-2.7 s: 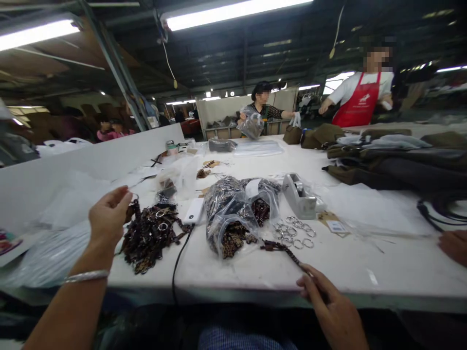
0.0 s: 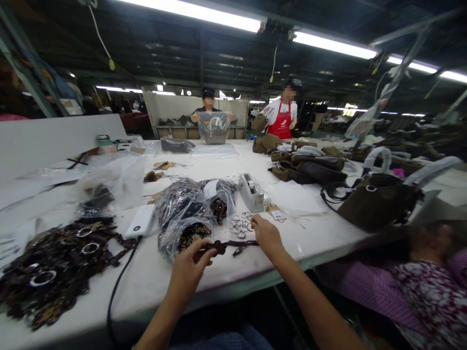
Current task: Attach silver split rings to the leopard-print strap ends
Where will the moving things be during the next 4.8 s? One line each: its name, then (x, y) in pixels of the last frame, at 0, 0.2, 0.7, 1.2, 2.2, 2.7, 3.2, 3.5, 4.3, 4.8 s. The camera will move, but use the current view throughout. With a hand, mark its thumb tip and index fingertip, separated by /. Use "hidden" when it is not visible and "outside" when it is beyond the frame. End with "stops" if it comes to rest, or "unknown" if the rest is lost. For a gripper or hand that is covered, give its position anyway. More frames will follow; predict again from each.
dark leopard-print strap: (242, 245) (242, 245) (242, 245) (242, 245) (242, 245) (242, 245) (242, 245) (244, 240) (258, 275) (251, 278)
leopard-print bear-shaped charm: (216, 248) (224, 254) (225, 263) (219, 265) (227, 282) (227, 296) (252, 283) (254, 283) (260, 283) (251, 287)
silver split ring: (250, 226) (241, 237) (234, 255) (243, 254) (236, 270) (234, 286) (254, 276) (271, 282) (260, 270) (252, 276)
left hand: (216, 249)/(214, 245) (220, 253)/(223, 248) (220, 261)/(223, 258) (218, 265)/(221, 267) (226, 278)/(230, 276) (228, 281)/(227, 285) (252, 258)/(255, 256) (276, 241)/(278, 245) (258, 263)/(261, 267) (251, 275)/(256, 269)
right hand: (254, 225)/(250, 224) (243, 233)/(239, 231) (232, 260)/(231, 270) (248, 249)/(243, 244) (237, 262)/(238, 266) (234, 273)/(237, 282) (258, 272)/(254, 264) (277, 275)/(272, 268) (264, 257)/(261, 266) (253, 278)/(252, 263)

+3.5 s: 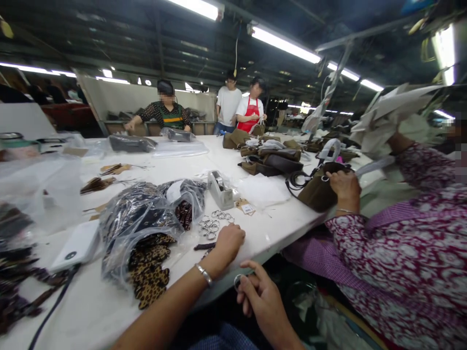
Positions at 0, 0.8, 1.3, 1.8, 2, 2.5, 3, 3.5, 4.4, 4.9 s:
dark leopard-print strap: (208, 246) (219, 282) (221, 283) outside hidden hidden hidden hidden hidden hidden
leopard-print bear-shaped charm: (221, 290) (226, 289) (216, 297) outside hidden hidden hidden hidden hidden hidden
silver split ring: (239, 283) (226, 275) (217, 284) outside hidden hidden hidden hidden hidden hidden
silver split ring: hidden hidden hidden hidden hidden hidden hidden hidden (212, 238) (212, 248)
left hand: (245, 238)/(247, 242) (224, 268)/(227, 271) (215, 284)/(221, 275) outside outside (187, 228)/(191, 227) (191, 236)/(197, 228) (164, 254)/(165, 242) (187, 260)/(188, 251) (181, 271)/(187, 257)
right hand: (244, 274)/(241, 267) (229, 260)/(227, 270) (218, 286)/(219, 268) (216, 291)/(215, 260) (217, 286)/(213, 264) (212, 279)/(206, 268) (211, 276)/(205, 269) (211, 277)/(205, 271) (215, 240)/(211, 234) (213, 245)/(208, 240)

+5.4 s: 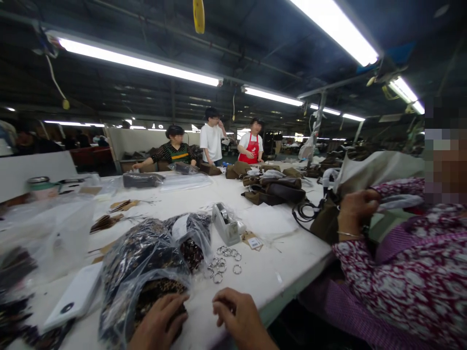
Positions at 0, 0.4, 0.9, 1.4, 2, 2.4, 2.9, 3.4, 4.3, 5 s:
silver split ring: (217, 307) (208, 315) (200, 346) (215, 324) (215, 317) (207, 325) (212, 335) (212, 324) hidden hidden
leopard-print bear-shaped charm: hidden (185, 305) (194, 322) (208, 304) (178, 346) outside outside (213, 348) outside (173, 333)
left hand: (183, 313)/(189, 298) (188, 293)/(187, 283) (189, 304)/(191, 290) (211, 330)/(212, 325) (195, 328)/(196, 326) (204, 331)/(206, 335) (207, 337)/(210, 346) (212, 321)/(215, 322) outside (171, 327)/(175, 334)
right hand: (216, 304)/(211, 301) (206, 313)/(205, 314) (204, 336)/(199, 333) (214, 317)/(212, 311) (218, 311)/(215, 309) (213, 318)/(208, 317) (212, 327)/(205, 333) (226, 301)/(213, 315) (208, 291)/(201, 289) (213, 271)/(210, 273)

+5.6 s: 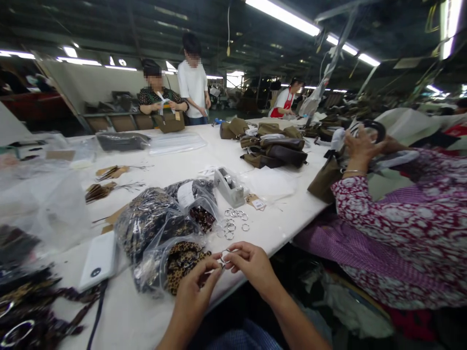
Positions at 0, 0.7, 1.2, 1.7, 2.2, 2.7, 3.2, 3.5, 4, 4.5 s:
leopard-print bear-shaped charm: (212, 269) (223, 293) (229, 299) (230, 305) (239, 293) (248, 283) (253, 271) (256, 272) (255, 265) (243, 270)
silver split ring: (225, 257) (235, 287) (240, 282) (239, 295) (242, 282) (251, 273) (257, 266) (262, 264) (253, 257) (244, 282)
dark leopard-print strap: hidden hidden hidden hidden hidden hidden hidden (215, 225) (251, 284) (246, 300)
left hand: (220, 270)/(222, 275) (223, 293)/(230, 288) (228, 297)/(231, 297) (230, 300)/(233, 303) (241, 283)/(237, 284) (252, 264)/(243, 266) (210, 231)/(220, 231) (217, 222)/(219, 223) (245, 266)/(248, 262) (241, 285)/(239, 281)
right hand: (227, 255)/(227, 252) (238, 292)/(233, 280) (243, 276)/(239, 280) (238, 285)/(239, 292) (246, 279)/(241, 282) (252, 270)/(245, 272) (259, 264)/(250, 265) (262, 261)/(253, 262) (258, 252)/(250, 254) (247, 275)/(243, 281)

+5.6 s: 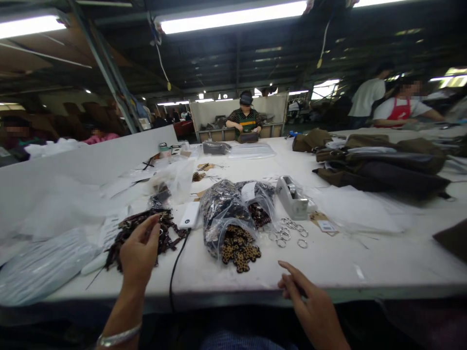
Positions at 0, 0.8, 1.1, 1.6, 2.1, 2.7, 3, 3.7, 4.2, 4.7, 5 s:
silver split ring: hidden (284, 239) (289, 249) (298, 266) (295, 275) (289, 284) (287, 283) (281, 301) (287, 282) stops
leopard-print bear-shaped charm: hidden hidden hidden hidden hidden (254, 250) (253, 244) (280, 282) (275, 281) (282, 285) (285, 292)
left hand: (161, 225)/(158, 216) (282, 239)/(286, 241) (287, 246)/(289, 244) (295, 260)/(293, 257) (291, 267)/(292, 262) (254, 257)/(254, 246) (259, 248)/(262, 244) (276, 269)/(280, 268) (271, 272)/(274, 274) (282, 285)/(284, 280) (284, 287)/(287, 284)
right hand: (284, 276)/(279, 261) (302, 250)/(296, 244) (308, 252)/(298, 247) (311, 264)/(299, 264) (305, 270)/(290, 269) (293, 278)/(289, 283) (289, 278)/(284, 283) (283, 298)/(278, 302) (292, 281)/(288, 285) (295, 274)/(289, 272) (293, 274)/(286, 273)

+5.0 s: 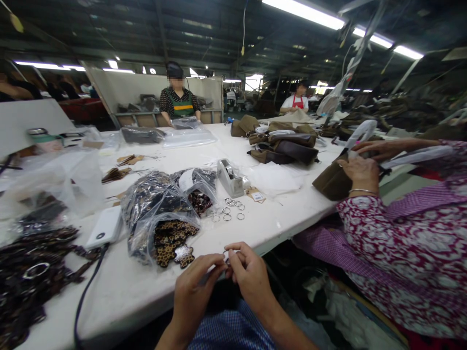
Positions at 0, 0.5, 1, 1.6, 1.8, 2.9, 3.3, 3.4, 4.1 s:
silver split ring: (227, 258) (227, 258) (233, 252) (239, 245) (229, 251) (226, 263) (226, 265) (227, 263) (226, 269)
leopard-print bear-shaped charm: (223, 270) (222, 271) (233, 265) (236, 256) (226, 262) (228, 279) (224, 282) (225, 282) (228, 288)
dark leopard-print strap: hidden hidden hidden (199, 209) (210, 224) (218, 257) (214, 284) (215, 286) (221, 299)
left hand: (221, 266)/(224, 262) (221, 258)/(218, 252) (212, 222)/(214, 220) (203, 216)/(201, 212) (205, 237)/(202, 229) (222, 267)/(222, 267) (216, 263)/(217, 265) (218, 267)/(220, 269) (221, 276)/(222, 276)
right hand: (229, 251)/(225, 252) (229, 256)/(229, 254) (237, 249)/(233, 248) (242, 241)/(236, 238) (234, 245)/(228, 236) (228, 258)/(225, 264) (229, 257)/(225, 258) (230, 255)/(226, 256) (228, 263)/(220, 263)

